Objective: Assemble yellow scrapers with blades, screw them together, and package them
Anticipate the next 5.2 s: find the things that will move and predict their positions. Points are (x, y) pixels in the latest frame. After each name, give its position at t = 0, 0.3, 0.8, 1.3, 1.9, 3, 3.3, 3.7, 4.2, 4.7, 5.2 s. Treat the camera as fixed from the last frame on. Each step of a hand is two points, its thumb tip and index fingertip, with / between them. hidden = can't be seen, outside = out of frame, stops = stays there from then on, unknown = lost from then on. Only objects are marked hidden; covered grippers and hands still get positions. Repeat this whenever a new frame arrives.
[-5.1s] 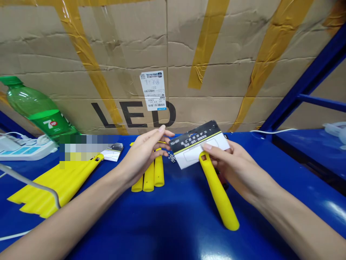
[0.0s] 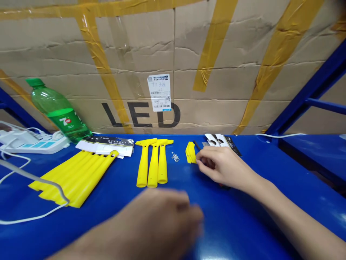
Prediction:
yellow scraper: (163, 160) (163, 160) (172, 154) (187, 143) (181, 146) (178, 146) (177, 147) (176, 149) (177, 151) (175, 152) (172, 155)
metal scraper blade: hidden hidden (212, 153) (212, 153) (210, 150) (214, 137) (205, 146) (209, 149) (202, 147) (198, 153) (196, 157)
right hand: (201, 162)/(201, 166) (206, 155)/(205, 158) (221, 142)/(218, 145) (222, 152)/(218, 150) (215, 158)/(215, 155) (214, 148)/(211, 140) (202, 155)/(206, 153) (200, 154)/(208, 154) (197, 151)/(203, 147) (193, 158)/(199, 151) (190, 156)/(194, 154)

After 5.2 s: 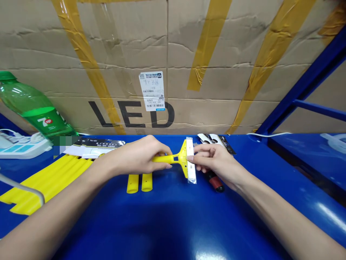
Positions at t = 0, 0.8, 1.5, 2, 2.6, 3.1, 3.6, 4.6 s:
yellow scraper: (165, 159) (150, 153) (151, 156) (154, 158) (155, 160) (158, 160) (162, 160) (142, 156)
metal scraper blade: (191, 160) (172, 152) (174, 156) (176, 159) (177, 160) (181, 162) (187, 161) (164, 156)
yellow clamp plate: hidden (184, 153) (183, 154) (193, 140) (191, 150) (179, 160) (182, 160) (159, 155)
left hand: (171, 166)/(169, 164) (154, 159)/(144, 159) (155, 162)/(147, 161) (157, 164)/(147, 163) (158, 165)/(150, 165) (162, 167)/(154, 166) (164, 165)/(167, 159) (141, 161)/(156, 154)
right hand: (184, 159)/(189, 156) (188, 155)/(186, 149) (189, 153)/(184, 150) (193, 148)/(191, 136) (189, 151)/(193, 142) (177, 163)/(186, 150) (178, 167)/(182, 151) (177, 155)/(174, 147)

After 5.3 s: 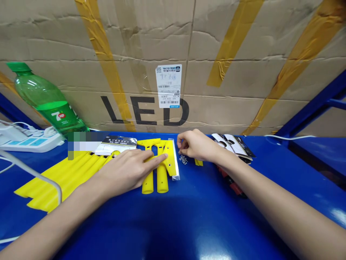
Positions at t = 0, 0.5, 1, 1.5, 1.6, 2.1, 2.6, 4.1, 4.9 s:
yellow scraper: (151, 160) (150, 161) (151, 161) (152, 161) (152, 160) (151, 158) (153, 160) (160, 159) (147, 162)
metal scraper blade: (175, 159) (174, 161) (177, 166) (179, 164) (179, 165) (175, 158) (178, 160) (185, 156) (176, 139)
yellow clamp plate: (170, 158) (169, 159) (171, 160) (172, 161) (172, 161) (170, 157) (172, 159) (179, 155) (173, 143)
left hand: (150, 165)/(165, 157) (150, 166)/(164, 158) (151, 165)/(165, 157) (149, 166)/(165, 158) (150, 166)/(165, 158) (150, 163)/(163, 154) (150, 165)/(165, 158) (155, 164)/(179, 164) (164, 153)/(169, 145)
right hand: (185, 152)/(182, 151) (179, 147)/(182, 146) (179, 159)/(177, 164) (186, 158)/(178, 160) (184, 161)/(178, 164) (187, 151)/(189, 149) (188, 155)/(186, 153) (177, 164)/(183, 156) (190, 152)/(187, 152)

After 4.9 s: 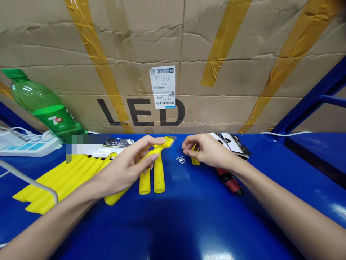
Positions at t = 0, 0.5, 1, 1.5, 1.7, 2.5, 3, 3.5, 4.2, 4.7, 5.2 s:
yellow scraper: (142, 162) (139, 176) (140, 177) (140, 178) (140, 178) (139, 178) (139, 178) (140, 179) (139, 181) (139, 182) (140, 179)
left hand: (159, 153)/(164, 145) (159, 152)/(158, 143) (160, 155)/(159, 144) (160, 155)/(159, 145) (160, 156)/(159, 145) (160, 155)/(159, 145) (159, 153)/(159, 144) (160, 156)/(159, 146) (162, 157)/(160, 145) (161, 157)/(160, 147) (158, 155)/(156, 142)
right hand: (185, 152)/(182, 151) (185, 155)/(181, 156) (186, 156)/(180, 158) (186, 157)/(182, 158) (187, 155)/(180, 153) (185, 154)/(180, 156) (182, 155)/(181, 155) (185, 155)/(180, 151) (180, 153)/(182, 156) (174, 153)/(178, 138) (189, 152)/(184, 152)

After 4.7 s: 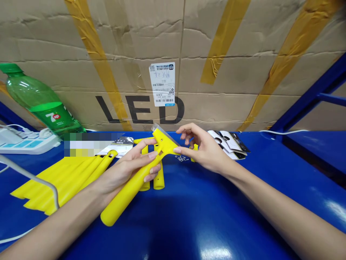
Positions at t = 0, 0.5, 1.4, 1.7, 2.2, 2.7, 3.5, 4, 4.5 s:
yellow scraper: (138, 178) (139, 175) (141, 178) (145, 185) (145, 190) (155, 179) (141, 180) (138, 184) (138, 185)
metal scraper blade: (167, 135) (163, 136) (166, 138) (169, 137) (176, 141) (181, 134) (164, 134) (164, 136) (162, 137)
red and black screwdriver: (232, 182) (232, 182) (232, 182) (232, 182) (232, 182) (232, 182) (237, 154) (232, 156) (231, 156)
small silver screw: (174, 150) (168, 147) (171, 150) (175, 154) (183, 163) (187, 147) (173, 147) (171, 148) (171, 149)
small silver screw: hidden hidden (178, 148) (170, 147) (173, 152) (176, 137) (159, 138) (157, 139) (156, 140)
left hand: (160, 154)/(160, 144) (158, 152)/(156, 140) (161, 154)/(159, 142) (167, 158)/(165, 148) (169, 164)/(169, 155) (175, 151)/(171, 139) (160, 152)/(156, 139) (157, 152)/(155, 140) (157, 154)/(154, 142)
right hand: (174, 150)/(178, 135) (189, 150)/(183, 150) (182, 148)/(191, 147) (176, 147)/(188, 150) (172, 152)/(184, 140) (210, 156)/(223, 156) (228, 160)/(227, 149) (226, 162)/(225, 152) (225, 162)/(225, 152)

